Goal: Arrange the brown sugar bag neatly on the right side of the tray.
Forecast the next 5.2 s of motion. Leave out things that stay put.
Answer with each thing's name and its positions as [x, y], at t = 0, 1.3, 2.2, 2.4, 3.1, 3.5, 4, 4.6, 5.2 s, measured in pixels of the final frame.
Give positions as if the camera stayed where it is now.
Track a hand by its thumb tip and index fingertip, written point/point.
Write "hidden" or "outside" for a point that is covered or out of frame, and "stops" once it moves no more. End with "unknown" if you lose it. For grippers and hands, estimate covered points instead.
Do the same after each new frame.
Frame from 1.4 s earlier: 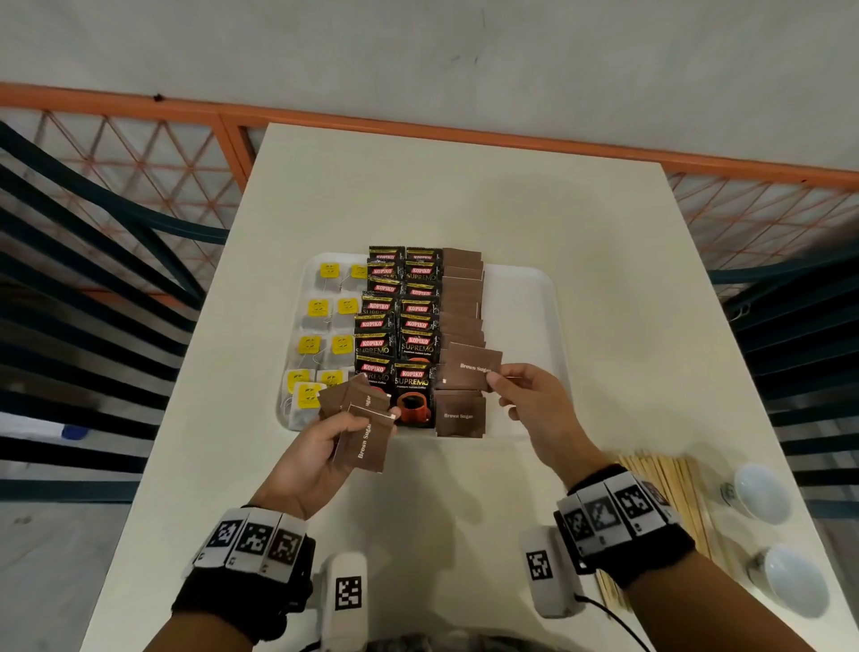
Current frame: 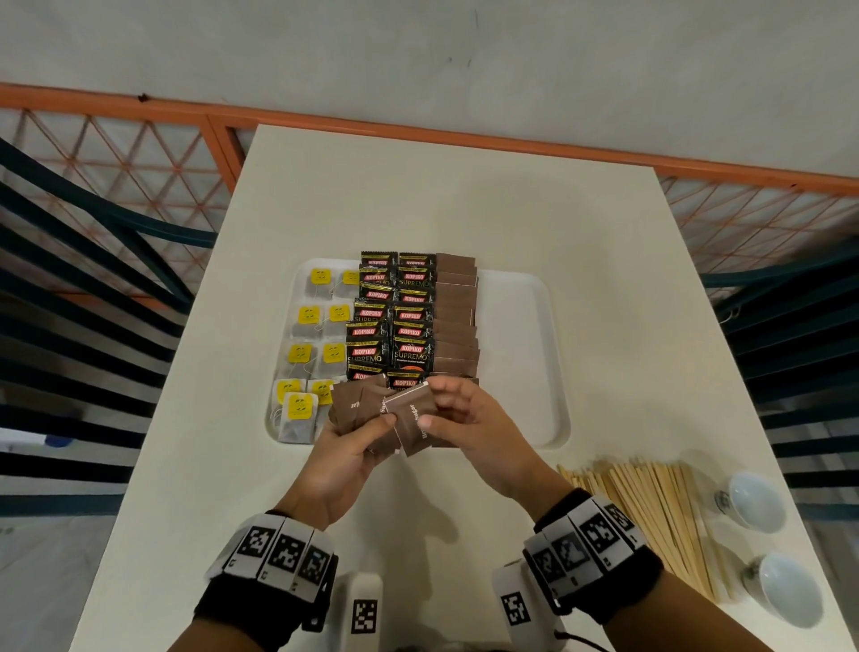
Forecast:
brown sugar packet: [413, 417] [456, 372] hidden hidden [454, 372] stops
brown sugar packet: hidden [366, 388] [413, 383] [412, 391] [455, 344] hidden hidden hidden [455, 347]
brown sugar packet: hidden hidden hidden hidden [360, 381] [388, 379] [410, 366] [447, 333] [455, 321]
brown sugar packet: hidden hidden hidden hidden hidden hidden hidden [363, 383] [383, 372]
left hand: [391, 416]/[391, 384] [359, 395]/[374, 374] [393, 396]/[395, 368] [386, 390]/[386, 365] [360, 379]/[381, 368] [386, 376]/[401, 357] [368, 352]/[388, 344] [377, 368]/[386, 345] [390, 366]/[398, 336]
right hand: [419, 419]/[423, 386] [475, 368]/[471, 368] [422, 379]/[423, 376] [433, 387]/[426, 390] [470, 346]/[479, 343] [435, 337]/[435, 338] [431, 363]/[427, 355] [465, 330]/[471, 316] [475, 311]/[485, 307]

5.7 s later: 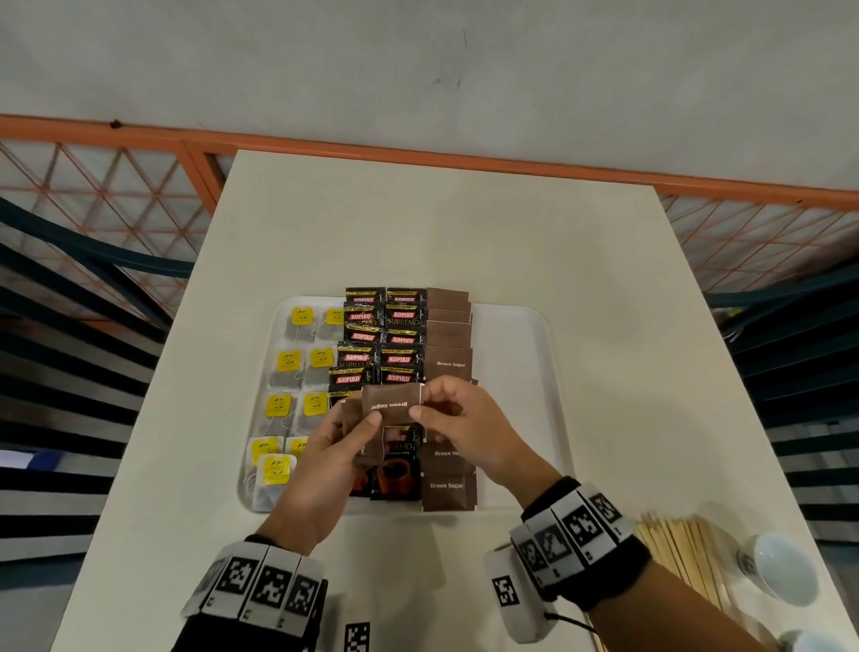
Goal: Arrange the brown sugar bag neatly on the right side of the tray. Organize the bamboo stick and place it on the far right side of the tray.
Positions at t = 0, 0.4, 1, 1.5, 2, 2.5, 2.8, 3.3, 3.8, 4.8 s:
brown sugar packet: [392, 403] [403, 417] [448, 338] stops
brown sugar packet: [356, 433] [355, 416] [359, 413] [382, 385] [393, 365] [447, 311] stops
bundle of bamboo sticks: [682, 558] [682, 558] [682, 558] [682, 558] [682, 558] [682, 558] [682, 558] [682, 558] [662, 616] [648, 609]
left hand: [376, 413]/[385, 393] [379, 416]/[377, 381] [358, 402]/[374, 375] [367, 382]/[366, 372] [361, 383]/[367, 376] [248, 437]/[279, 437] [296, 510]/[319, 512] [495, 625]/[512, 628] [602, 606]/[576, 573] [669, 587]/[637, 578]
right hand: [410, 408]/[414, 403] [433, 393]/[418, 385] [463, 336]/[461, 335] [456, 326]/[462, 321] [411, 362]/[408, 360] [462, 310]/[471, 306] [492, 332]/[496, 325] [619, 625]/[634, 612] [675, 592]/[720, 579] [605, 615]/[619, 580]

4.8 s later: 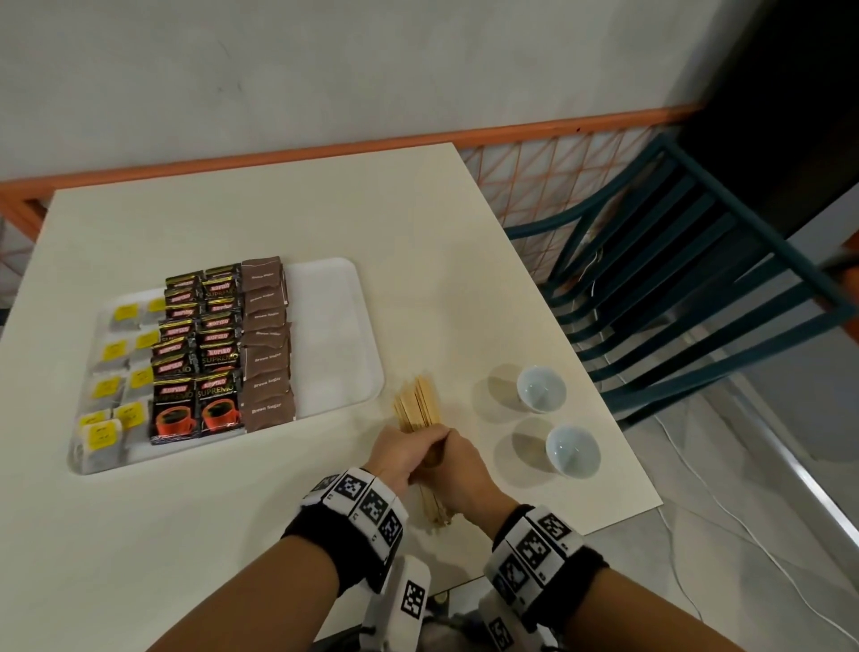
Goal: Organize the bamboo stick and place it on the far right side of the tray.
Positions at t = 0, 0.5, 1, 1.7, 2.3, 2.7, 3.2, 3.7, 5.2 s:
bundle of bamboo sticks: [425, 444] [421, 429] [424, 429] [420, 336] [363, 312] [393, 344] [409, 349] [416, 376] [432, 369]
single bamboo stick: hidden hidden hidden hidden [291, 288] [427, 475] stops
left hand: [451, 427]/[439, 434] [440, 415]/[433, 418] [443, 414]/[435, 416] [357, 339]/[403, 360] [337, 331]/[373, 321] [327, 308]/[363, 322] [452, 355]/[390, 281] [435, 365]/[441, 340] [444, 379]/[446, 351]
right hand: [407, 465]/[427, 441] [409, 440]/[419, 427] [413, 441]/[419, 427] [383, 354]/[393, 338] [312, 330]/[334, 286] [361, 369]/[371, 334] [379, 387]/[378, 351] [393, 384]/[388, 379] [407, 380]/[397, 392]

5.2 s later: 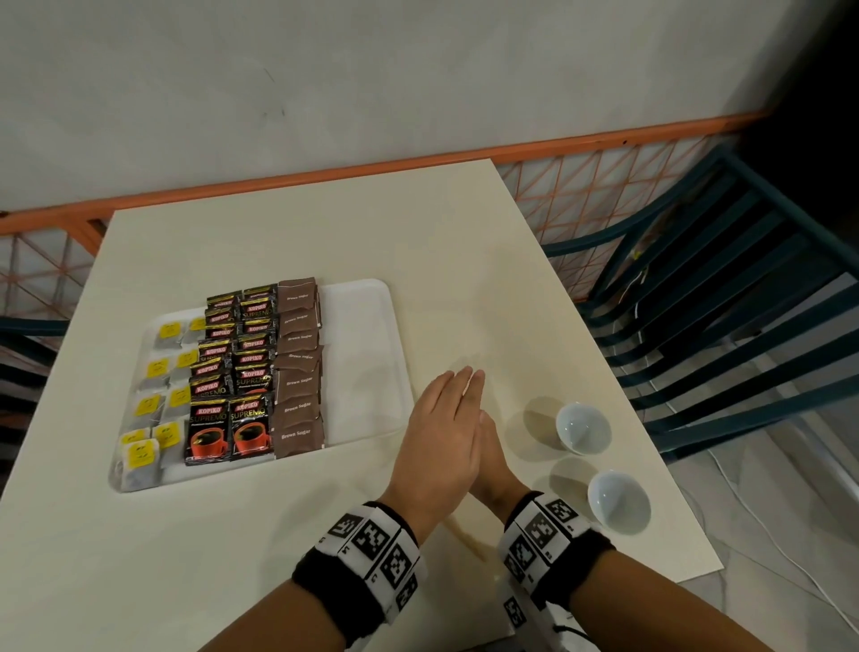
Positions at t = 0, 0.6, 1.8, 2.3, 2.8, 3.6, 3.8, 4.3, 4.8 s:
bundle of bamboo sticks: [464, 403] [505, 451] [449, 435] [417, 380] [341, 389] [358, 356] [356, 358] stops
single bamboo stick: [464, 538] [460, 541] [406, 459] hidden hidden hidden hidden hidden hidden
left hand: [477, 418]/[480, 386] [421, 568]/[437, 548] [408, 433]/[392, 413] [333, 407]/[376, 413] [314, 403]/[342, 400] [340, 349]/[350, 354] [345, 356]/[347, 357] [342, 367]/[350, 376] [248, 435]/[253, 424]
right hand: [438, 417]/[427, 426] [477, 451]/[480, 447] [413, 421]/[420, 413] [380, 373]/[389, 370] [295, 389]/[301, 374] [327, 350]/[335, 351] [345, 345]/[351, 344] [369, 351]/[373, 354] [403, 390]/[404, 378]

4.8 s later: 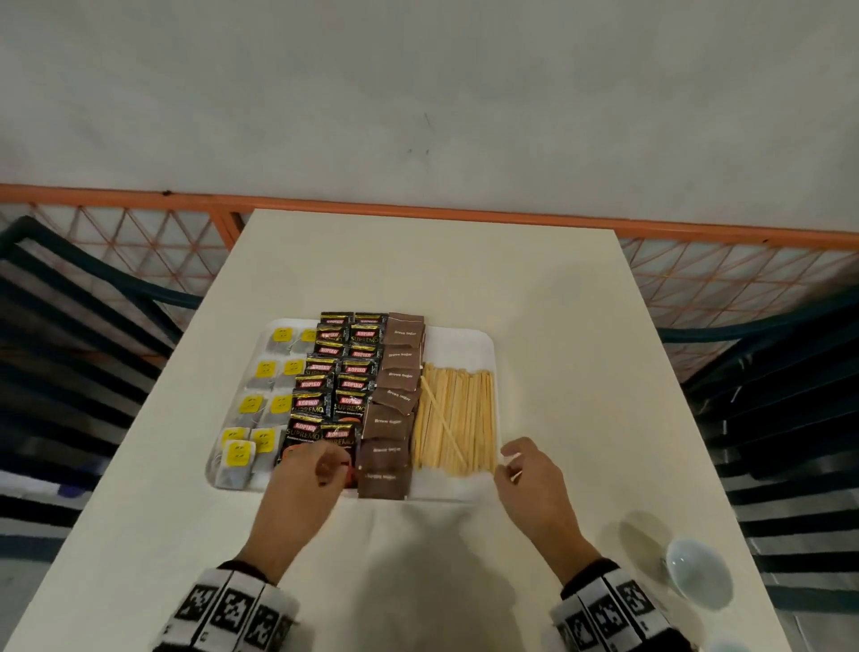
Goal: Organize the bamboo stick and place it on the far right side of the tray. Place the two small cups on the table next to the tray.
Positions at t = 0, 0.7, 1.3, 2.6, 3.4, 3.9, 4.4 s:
bundle of bamboo sticks: [455, 419] [455, 419] [436, 351] [433, 314] stops
white tray with packets: [357, 406] [369, 410] [363, 345] [360, 306] stops
small white cup: [698, 573] [698, 573] [698, 573] [698, 573] [704, 579] [578, 453] [504, 335]
small white cup: [726, 647] [726, 647] [726, 647] [726, 647] outside [678, 438] [512, 289]
left hand: [342, 470]/[351, 462] [217, 486]/[218, 476] [231, 401]/[240, 391] [438, 499]/[453, 497] [717, 615]/[734, 540] [599, 478]/[587, 411] [519, 350]/[500, 303]
right hand: [499, 465]/[500, 451] [504, 494]/[502, 485] [481, 413]/[481, 404] [558, 626]/[550, 615] outside/[745, 632] [667, 464]/[692, 407] [504, 299]/[514, 261]

